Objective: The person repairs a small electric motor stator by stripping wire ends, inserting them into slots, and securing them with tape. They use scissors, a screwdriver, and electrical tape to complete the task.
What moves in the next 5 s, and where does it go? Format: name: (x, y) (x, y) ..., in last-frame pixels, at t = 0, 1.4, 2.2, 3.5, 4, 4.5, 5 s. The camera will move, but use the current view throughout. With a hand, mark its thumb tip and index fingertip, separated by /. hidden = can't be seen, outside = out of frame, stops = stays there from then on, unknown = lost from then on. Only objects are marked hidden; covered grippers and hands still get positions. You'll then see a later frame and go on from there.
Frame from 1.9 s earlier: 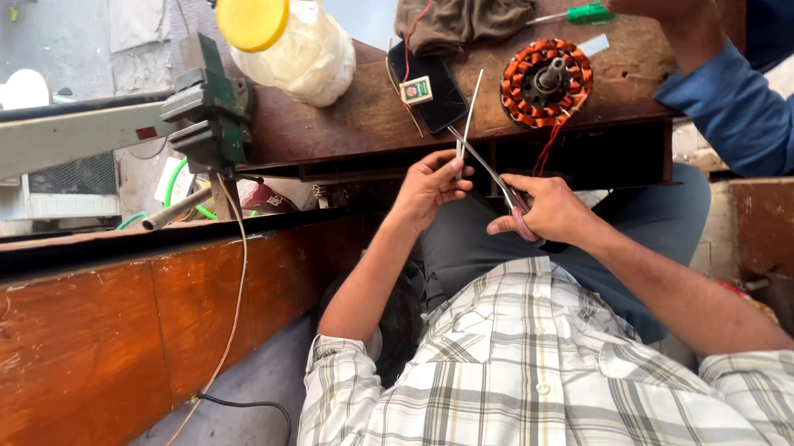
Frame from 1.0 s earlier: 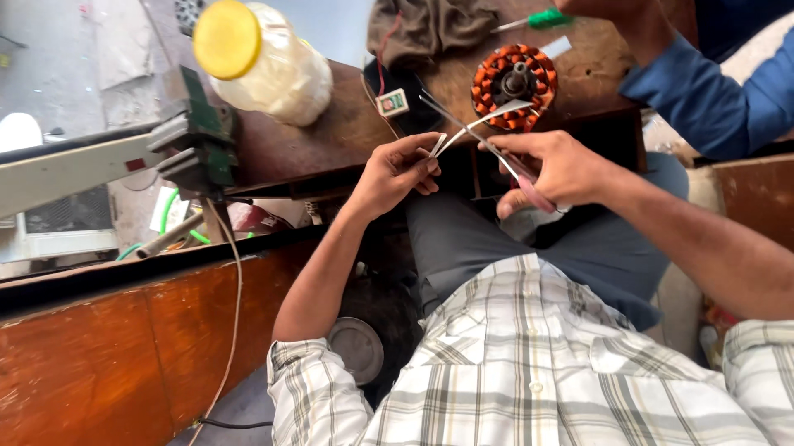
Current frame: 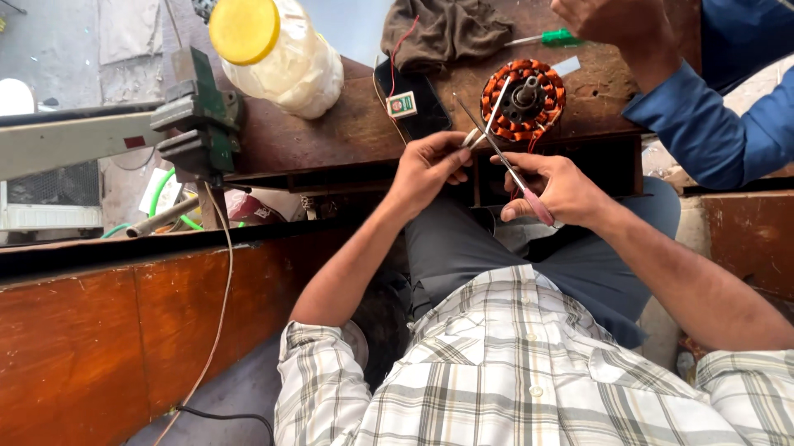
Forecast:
pink-handled scissors: (506, 162) (639, 160) (584, 102) stops
white insulating sleeve tubing: (485, 128) (553, 217) (504, 195) (707, 206) (697, 197) (689, 196) (678, 195)
left hand: (467, 153)/(475, 139) (547, 222)/(552, 216) (502, 207)/(501, 185) (594, 202)/(618, 184) (613, 199)/(622, 183) (614, 197)/(619, 187) (612, 202)/(616, 191)
right hand: (505, 222)/(494, 163) (602, 211)/(643, 146) (563, 142)/(569, 136) (696, 208)/(685, 209) (687, 194)/(679, 186) (680, 194)/(672, 184) (668, 193)/(660, 183)

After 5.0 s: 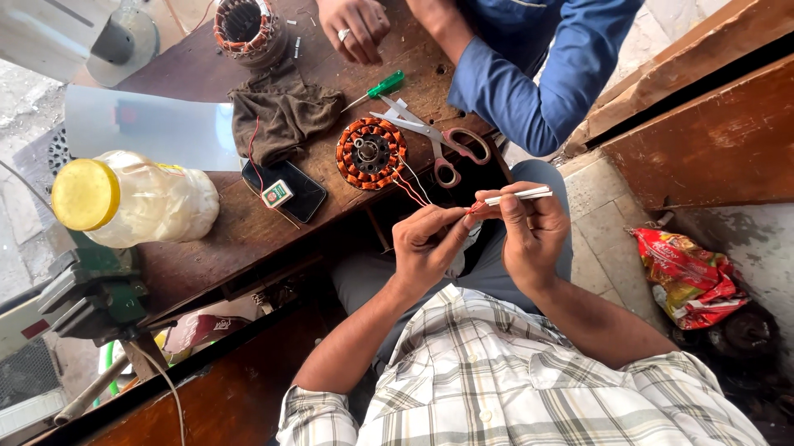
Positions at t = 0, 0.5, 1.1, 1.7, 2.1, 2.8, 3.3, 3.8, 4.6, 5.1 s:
white insulating sleeve tubing: (519, 196) (503, 186) (502, 186) (498, 187) (473, 188) (469, 190) (475, 192) (480, 169) stops
left hand: (472, 221)/(471, 211) (470, 227)/(469, 221) (465, 218)/(465, 213) (466, 222)/(467, 219) (453, 217)/(456, 213) (451, 217)/(454, 213) (456, 226)/(445, 182) (461, 210)/(454, 206) (449, 193)/(448, 185) (452, 192)/(454, 189)
right hand: (510, 198)/(502, 190) (493, 191)/(490, 192) (498, 186)/(490, 189) (493, 191)/(487, 192) (478, 191)/(470, 187) (470, 196)/(464, 192) (465, 205)/(459, 199) (463, 190)/(464, 191) (469, 173)/(463, 169) (481, 171)/(471, 170)

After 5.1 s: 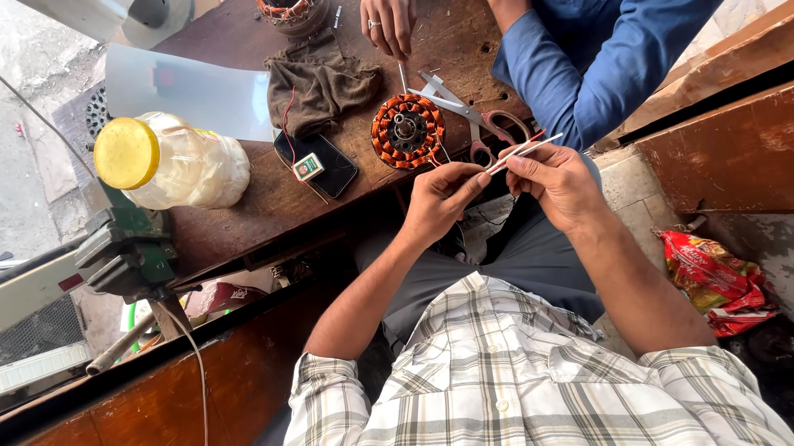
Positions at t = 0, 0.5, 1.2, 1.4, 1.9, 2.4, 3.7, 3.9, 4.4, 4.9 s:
white insulating sleeve tubing: (517, 154) (512, 154) (519, 161) (518, 164) (515, 184) (511, 175) (505, 162) (509, 159) (496, 151) (495, 150)
right hand: (518, 159)/(507, 157) (520, 151)/(512, 151) (523, 165)/(514, 158) (524, 165)/(513, 160) (513, 167)/(511, 171) (516, 170)/(510, 167) (495, 176)/(494, 173) (495, 171)/(494, 170) (507, 179)/(500, 171) (507, 156)/(500, 153)

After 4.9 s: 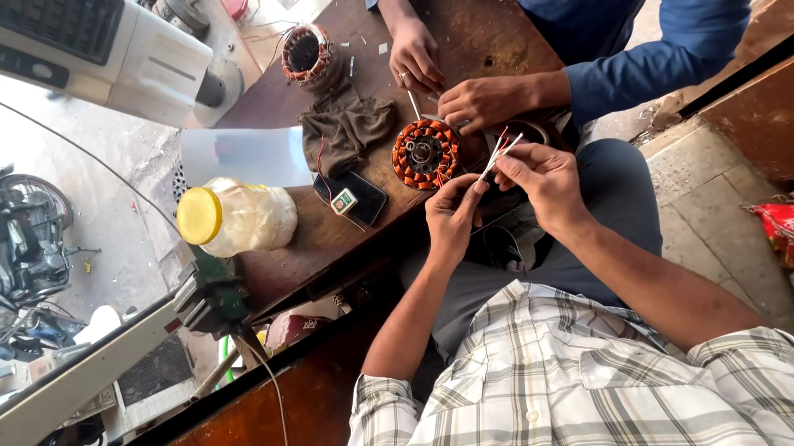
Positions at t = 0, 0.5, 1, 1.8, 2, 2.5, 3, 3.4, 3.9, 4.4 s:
white insulating sleeve tubing: (498, 155) (489, 166) (473, 199) (454, 193) (447, 189) (454, 191) (468, 185) (471, 188) (450, 194) (431, 200)
left hand: (480, 185)/(483, 178) (482, 186)/(474, 169) (475, 163)/(481, 155) (524, 267)/(532, 253) (526, 263)/(533, 252) (526, 257)/(534, 243) (459, 214)/(460, 204) (481, 188)/(505, 178) (469, 203)/(466, 193) (413, 253)/(415, 227)
right hand: (504, 160)/(498, 158) (488, 165)/(480, 163) (471, 184)/(472, 172) (482, 177)/(475, 169) (457, 199)/(461, 192) (451, 187)/(458, 180) (474, 186)/(473, 183) (493, 203)/(492, 179) (458, 185)/(437, 170) (456, 178)/(450, 165)

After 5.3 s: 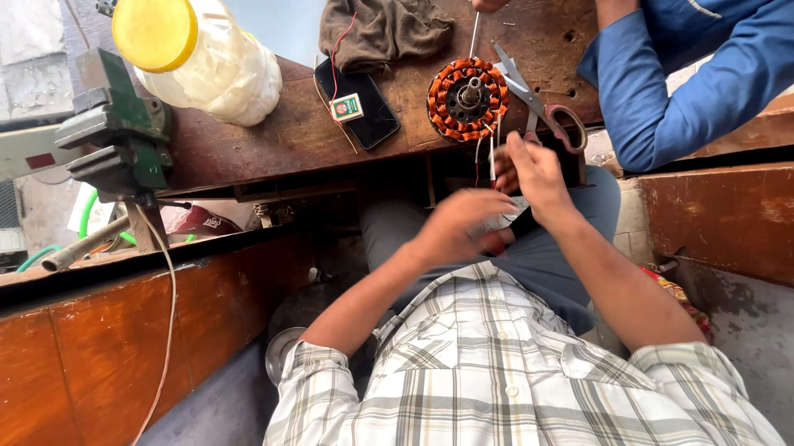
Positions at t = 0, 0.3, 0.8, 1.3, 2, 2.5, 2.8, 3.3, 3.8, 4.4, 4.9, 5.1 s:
white insulating sleeve tubing: (491, 157) (475, 148) (488, 151) (503, 140) (498, 137) (495, 148) (497, 160) (489, 154) (491, 157) (500, 155) stops
left hand: (501, 241)/(509, 213) (482, 179)/(475, 163) (487, 171)/(486, 167) (517, 148)/(516, 159) (511, 146)/(509, 162) (495, 167)/(491, 168) (500, 185)/(514, 192) (493, 173)/(504, 183) (499, 169)/(502, 180) (486, 200)/(446, 153) (468, 185)/(431, 144) (447, 153)/(403, 126)
right hand: (509, 143)/(496, 161) (507, 187)/(497, 183) (493, 178)/(493, 169) (528, 192)/(521, 194) (531, 193)/(526, 195) (528, 189)/(536, 175) (503, 204)/(501, 218) (501, 209)/(498, 228) (510, 207)/(509, 226) (541, 181)/(559, 133) (547, 172)/(578, 132) (550, 117)/(553, 87)

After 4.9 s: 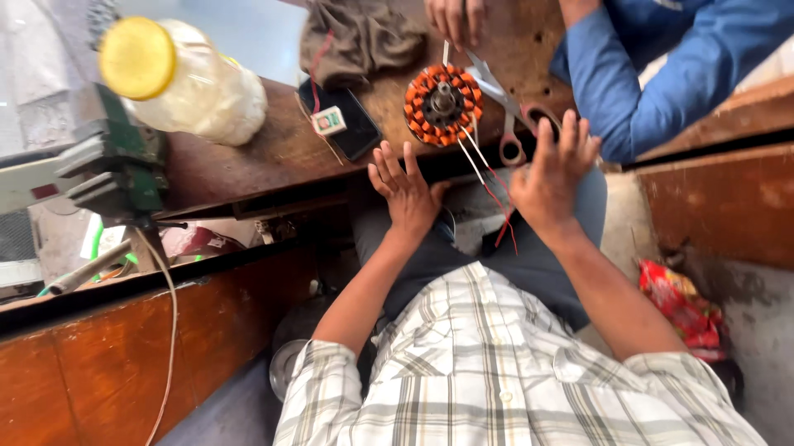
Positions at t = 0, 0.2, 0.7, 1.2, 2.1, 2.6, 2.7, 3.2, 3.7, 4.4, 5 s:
copper-wound motor stator with leads: (443, 105) (443, 105) (428, 104) (431, 107) (441, 98) (439, 102) (439, 101) (434, 105) (419, 113) stops
white insulating sleeve tubing: (473, 155) (473, 155) (473, 155) (460, 147) (483, 142) (470, 139) (468, 137) (456, 139) (450, 144) (462, 147) (466, 142)
left hand: (449, 180)/(405, 144) (419, 151)/(376, 129) (398, 93)/(401, 78) (446, 145)/(447, 119) (457, 146)/(460, 133) (459, 147)/(462, 137) stops
right hand: (525, 160)/(547, 118) (517, 106)/(517, 76) (475, 115)/(469, 95) (460, 159)/(460, 155) (488, 153)/(490, 138) (483, 138)/(486, 144) (479, 140)/(483, 139) (472, 144)/(469, 131) (466, 146)/(471, 141) (463, 145)/(463, 136) (471, 142)/(475, 135)

